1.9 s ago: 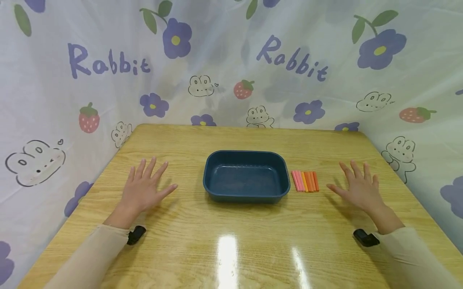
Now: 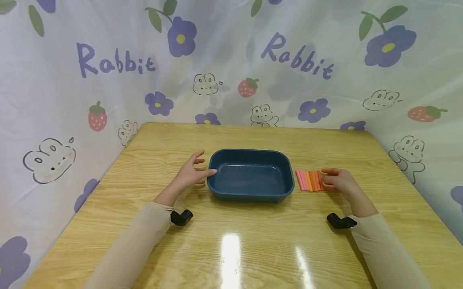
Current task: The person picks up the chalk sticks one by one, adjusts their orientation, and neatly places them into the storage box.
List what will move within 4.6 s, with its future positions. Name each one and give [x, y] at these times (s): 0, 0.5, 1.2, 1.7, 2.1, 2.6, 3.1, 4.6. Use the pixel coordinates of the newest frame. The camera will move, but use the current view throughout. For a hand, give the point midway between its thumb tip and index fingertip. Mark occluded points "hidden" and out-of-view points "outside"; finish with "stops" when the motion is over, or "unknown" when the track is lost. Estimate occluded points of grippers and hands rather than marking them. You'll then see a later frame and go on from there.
orange chalk stick: [320, 181] [320, 179] [322, 178] [316, 167] [306, 157] [287, 150] [270, 145] [228, 157]
right hand: [315, 175] [313, 177] [317, 173] [313, 161] [302, 153] [283, 147] [264, 141] [220, 156]

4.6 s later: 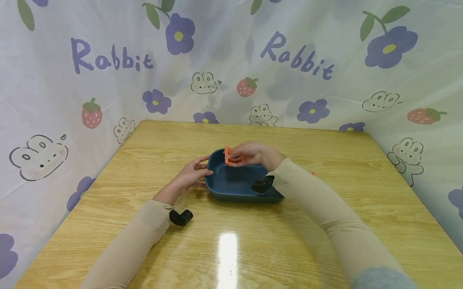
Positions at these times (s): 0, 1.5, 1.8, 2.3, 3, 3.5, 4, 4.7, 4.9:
orange chalk stick: [226, 157] [218, 173] stops
right hand: [218, 156] [210, 170] [214, 169] [219, 163] [235, 158] [251, 161] [271, 163] [296, 167] [301, 168]

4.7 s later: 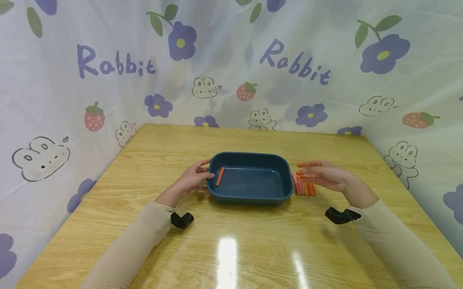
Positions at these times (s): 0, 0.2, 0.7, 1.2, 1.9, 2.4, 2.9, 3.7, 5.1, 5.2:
orange chalk stick: [313, 189] [313, 189] [313, 189] [313, 189] [314, 186] [313, 177] [304, 167] [285, 159] [248, 152] [245, 153]
right hand: [294, 169] [300, 170] [308, 175] [309, 179] [307, 182] [308, 172] [301, 162] [282, 154] [242, 149] [239, 150]

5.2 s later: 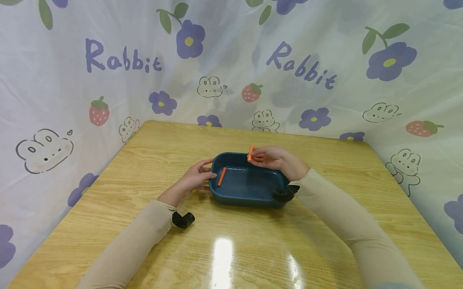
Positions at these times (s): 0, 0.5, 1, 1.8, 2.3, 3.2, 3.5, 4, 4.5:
orange chalk stick: [250, 153] [239, 160] [233, 167] [225, 177] stops
right hand: [243, 151] [232, 158] [224, 166] [219, 175] [221, 167] [245, 161] [256, 163] [274, 165] [289, 168]

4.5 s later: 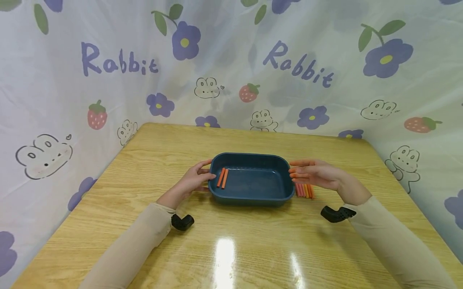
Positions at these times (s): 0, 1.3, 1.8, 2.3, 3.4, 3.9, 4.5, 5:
orange chalk stick: [312, 191] [312, 191] [311, 188] [311, 187] [302, 166] [291, 158] [274, 155] [258, 153]
right hand: [287, 168] [306, 178] [305, 184] [304, 183] [299, 161] [286, 154] [270, 150] [253, 149]

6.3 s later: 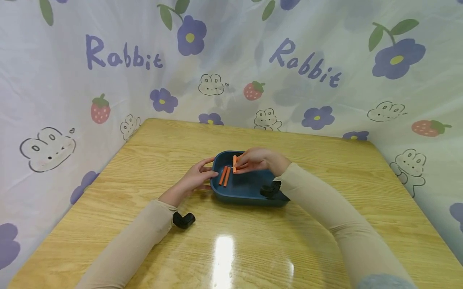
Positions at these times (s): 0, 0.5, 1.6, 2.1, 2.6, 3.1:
orange chalk stick: [234, 165] [233, 171] [231, 176] stops
right hand: [226, 164] [224, 172] [226, 164] [238, 161] [256, 164] [276, 171]

